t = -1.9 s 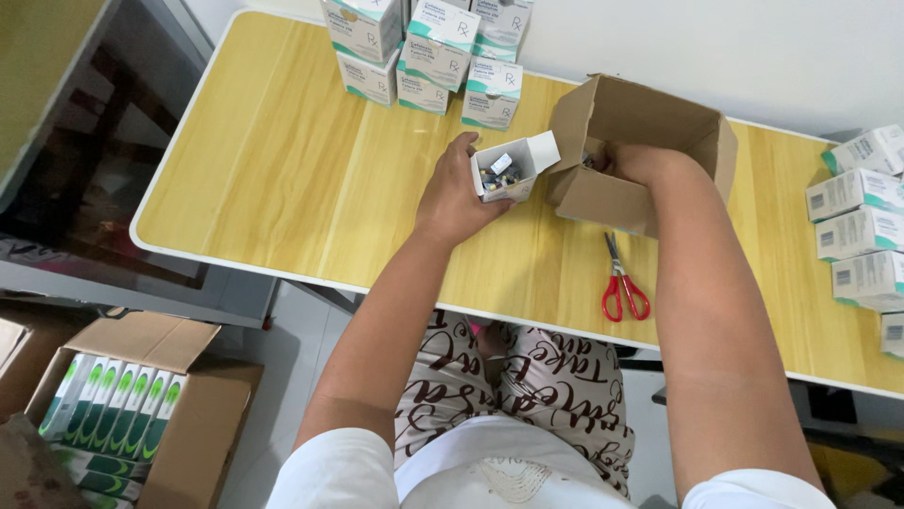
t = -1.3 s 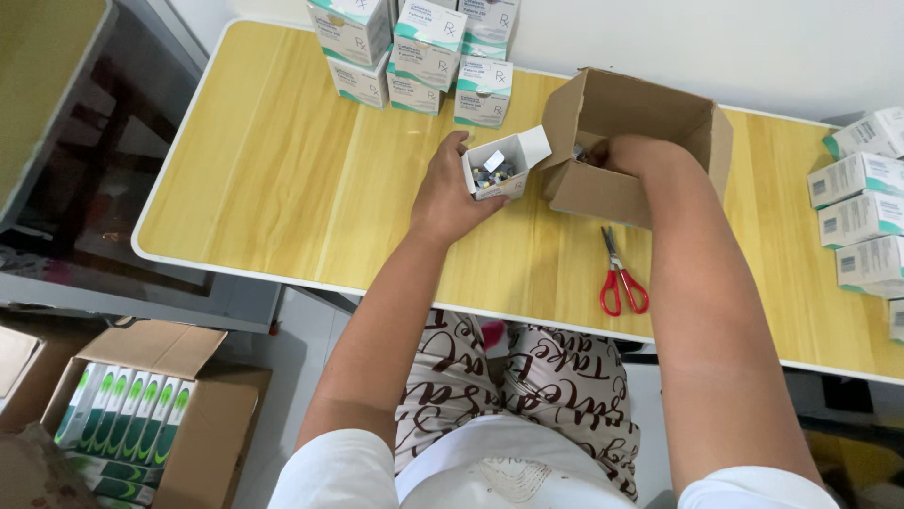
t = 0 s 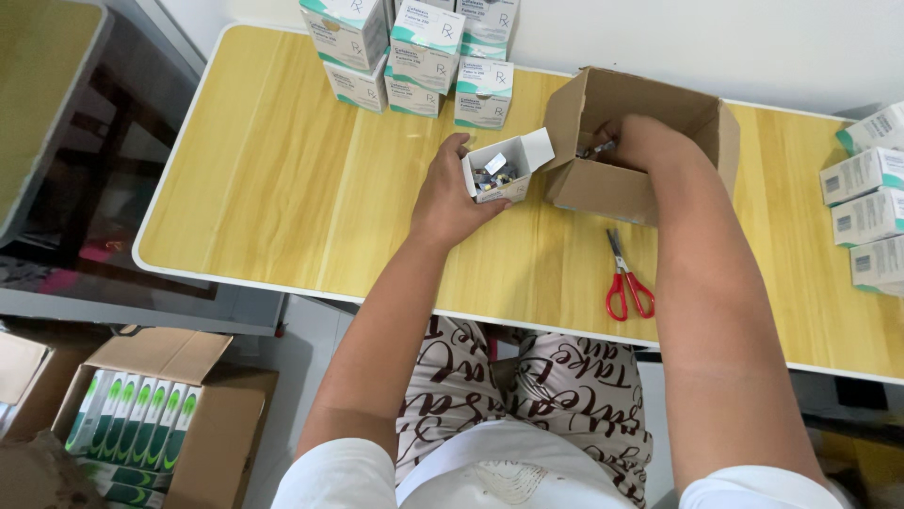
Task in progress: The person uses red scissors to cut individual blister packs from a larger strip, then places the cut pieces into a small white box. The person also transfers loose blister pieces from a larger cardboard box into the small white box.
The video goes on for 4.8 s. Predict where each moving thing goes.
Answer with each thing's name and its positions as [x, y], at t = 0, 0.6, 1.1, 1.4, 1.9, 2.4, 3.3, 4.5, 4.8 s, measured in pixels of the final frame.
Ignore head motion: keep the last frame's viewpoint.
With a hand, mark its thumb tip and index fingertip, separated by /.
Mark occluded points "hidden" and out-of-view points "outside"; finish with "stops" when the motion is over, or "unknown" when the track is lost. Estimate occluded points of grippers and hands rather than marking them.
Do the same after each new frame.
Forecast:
brown cardboard box: [643, 146] [643, 145] [643, 145] [643, 145] [643, 145] [663, 166] [640, 149] [637, 140] [637, 140]
handful of cut blister pieces: [603, 146] [562, 94] [507, 128] [491, 170] hidden hidden hidden hidden hidden
handful of cut blister pieces: hidden hidden hidden hidden hidden [601, 174] [589, 175] [504, 165] hidden
right hand: [596, 157]/[595, 141] [540, 94]/[544, 84] [494, 139]/[494, 128] [503, 185]/[483, 169] [608, 177]/[634, 120] [580, 206]/[630, 133] [603, 179]/[596, 160] [509, 167]/[495, 153] [606, 110]/[623, 93]

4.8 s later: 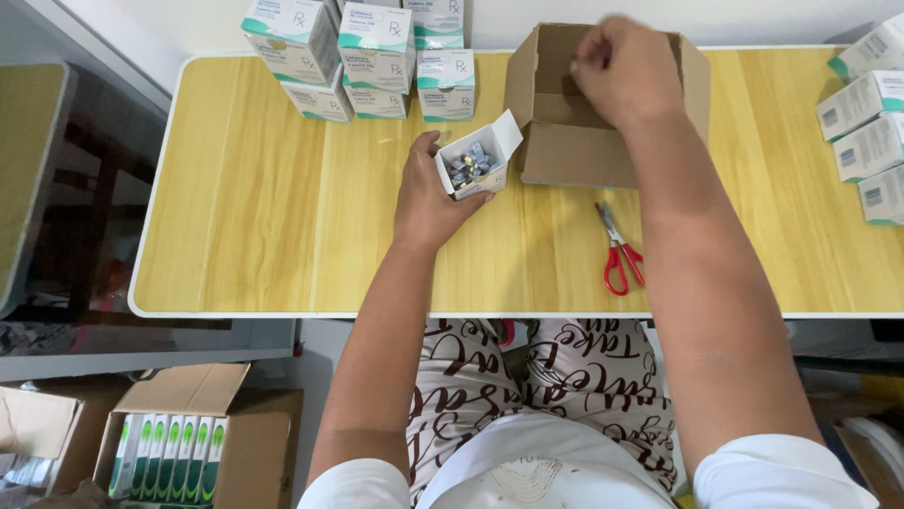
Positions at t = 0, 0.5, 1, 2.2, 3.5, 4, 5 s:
brown cardboard box: [605, 105] [627, 150] [621, 113] [623, 106] [599, 109] [591, 104] [600, 92]
red-handled scissors: [617, 250] [617, 250] [617, 250] [652, 273] [686, 203] stops
handful of cut blister pieces: hidden hidden hidden hidden hidden [536, 118] [562, 127]
right hand: [570, 77]/[586, 56] [553, 187]/[608, 111] [549, 149]/[588, 81] [644, 261]/[661, 262] [524, 147]/[527, 136] [522, 140]/[525, 99] [550, 116]/[550, 106]

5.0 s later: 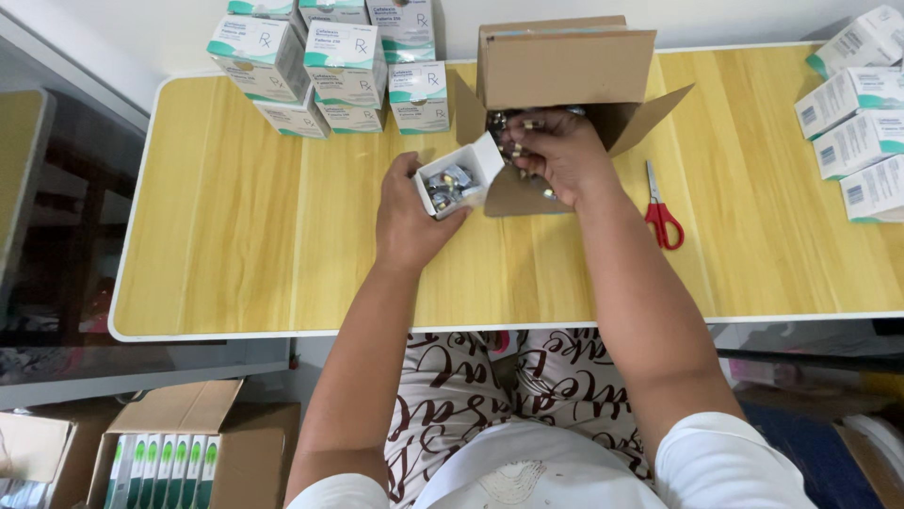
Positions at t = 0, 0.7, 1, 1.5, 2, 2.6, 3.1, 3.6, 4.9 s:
small open white box: [452, 185] [450, 194] [446, 194] [454, 185] [451, 182] [451, 180] [451, 182] [459, 188] [456, 205]
handful of cut blister pieces: [528, 141] [445, 192] [441, 189] [459, 183] hidden hidden hidden hidden hidden
handful of cut blister pieces: hidden hidden hidden hidden hidden [506, 139] [507, 150] [509, 142] [450, 188]
left hand: [467, 212]/[414, 157] [470, 213]/[424, 158] [462, 207]/[419, 157] [469, 211]/[417, 158] [468, 210]/[410, 158] [468, 208]/[411, 157] [468, 208]/[411, 158] [473, 216]/[427, 161] [478, 234]/[449, 168]
right hand: [516, 132]/[515, 122] [448, 189]/[437, 176] [445, 191]/[432, 161] [448, 202]/[460, 177] [522, 133]/[525, 132] [492, 159]/[518, 103] [495, 159]/[505, 120] [501, 138]/[502, 128] [427, 180]/[434, 175]

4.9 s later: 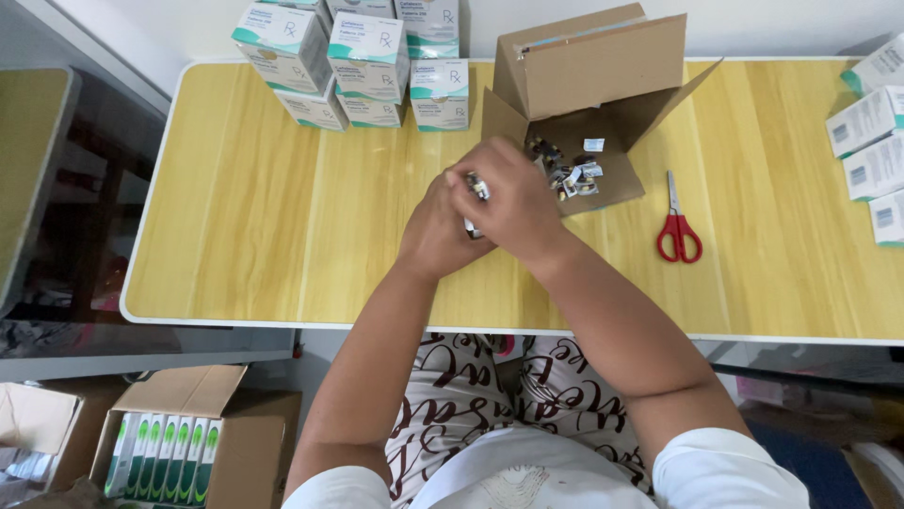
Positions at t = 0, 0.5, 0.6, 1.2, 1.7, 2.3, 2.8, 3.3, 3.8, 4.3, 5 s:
small open white box: [480, 206] [478, 204] [481, 202] [490, 198] [479, 194] [486, 189] [482, 187] [483, 190] [494, 204] [500, 214] [483, 202]
brown cardboard box: [586, 103] [586, 103] [586, 103] [586, 103] [586, 103] [603, 102] [596, 100] [606, 106] stops
handful of cut blister pieces: [568, 173] [568, 173] [568, 173] [568, 173] [568, 173] [564, 158] [548, 158] [556, 160] [586, 157] [522, 195] [481, 205]
left hand: [500, 237]/[477, 169] [501, 230]/[449, 157] [504, 231]/[448, 157] [501, 238]/[449, 155] [496, 224]/[443, 152] [499, 224]/[445, 153] [496, 223]/[443, 153] [496, 223]/[445, 153] [503, 240]/[462, 162] [515, 248]/[480, 170] [509, 230]/[454, 158]
right hand: [456, 179]/[464, 175] [459, 182]/[472, 178] [471, 170]/[474, 168] [535, 151]/[523, 142] [494, 213]/[483, 210] [537, 203]/[564, 109] [531, 172]/[533, 143] [540, 158]/[547, 146] [584, 115]/[604, 126] [504, 176]/[523, 177] [471, 187]/[486, 187]

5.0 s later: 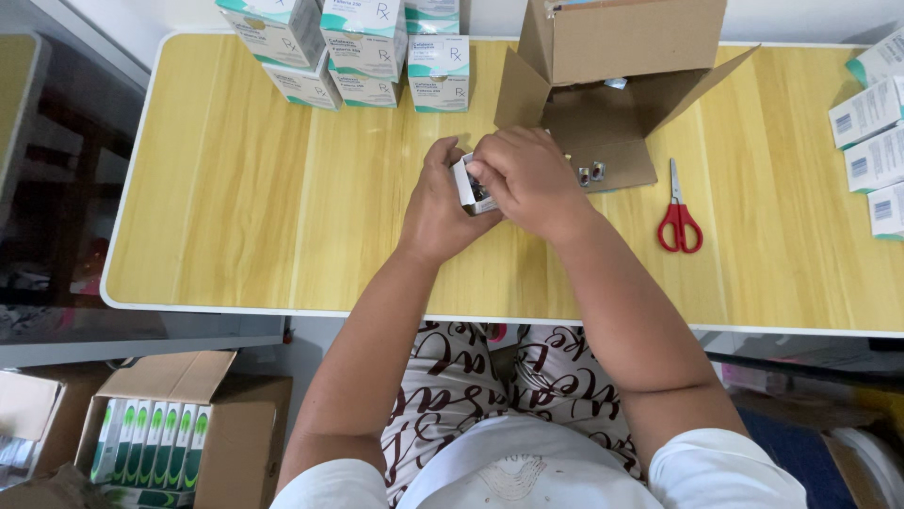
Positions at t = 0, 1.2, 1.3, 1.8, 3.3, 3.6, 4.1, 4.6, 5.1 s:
small open white box: [480, 184] [468, 156] [468, 156] [471, 156] stops
brown cardboard box: [614, 78] [614, 78] [614, 78] [621, 75] [608, 67] [605, 63] [601, 67] [597, 64] [595, 62]
handful of cut blister pieces: [589, 173] [589, 173] [574, 170] [582, 154] [552, 95] [557, 115] [564, 146] stops
left hand: [507, 213]/[450, 137] [480, 191]/[427, 131] [479, 191]/[428, 132] [483, 190]/[431, 132] [482, 191]/[441, 136] stops
right hand: [469, 168]/[485, 167] [533, 232]/[534, 221] [574, 189]/[582, 179] [571, 160]/[578, 132] [538, 88]/[548, 75] [531, 89]/[531, 74] [529, 94]/[530, 66] [536, 101]/[529, 78] [559, 71]/[561, 60]

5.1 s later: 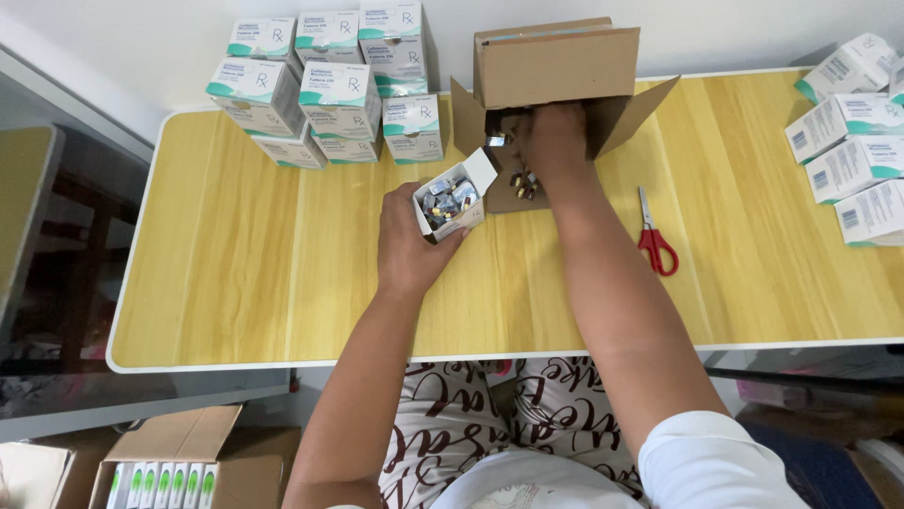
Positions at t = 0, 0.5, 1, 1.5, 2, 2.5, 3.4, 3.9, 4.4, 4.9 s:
handful of cut blister pieces: [524, 184] [524, 184] [524, 184] [524, 184] [524, 184] [524, 184] [524, 184] [524, 184] [506, 198] [503, 193]
right hand: [521, 115]/[522, 105] [535, 114]/[541, 88] [516, 115]/[520, 101] [503, 130]/[508, 117] [507, 122]/[504, 111] [485, 156]/[481, 125] [489, 134]/[487, 125] [488, 143]/[486, 130] [492, 221]/[486, 166] [497, 193]/[502, 180]

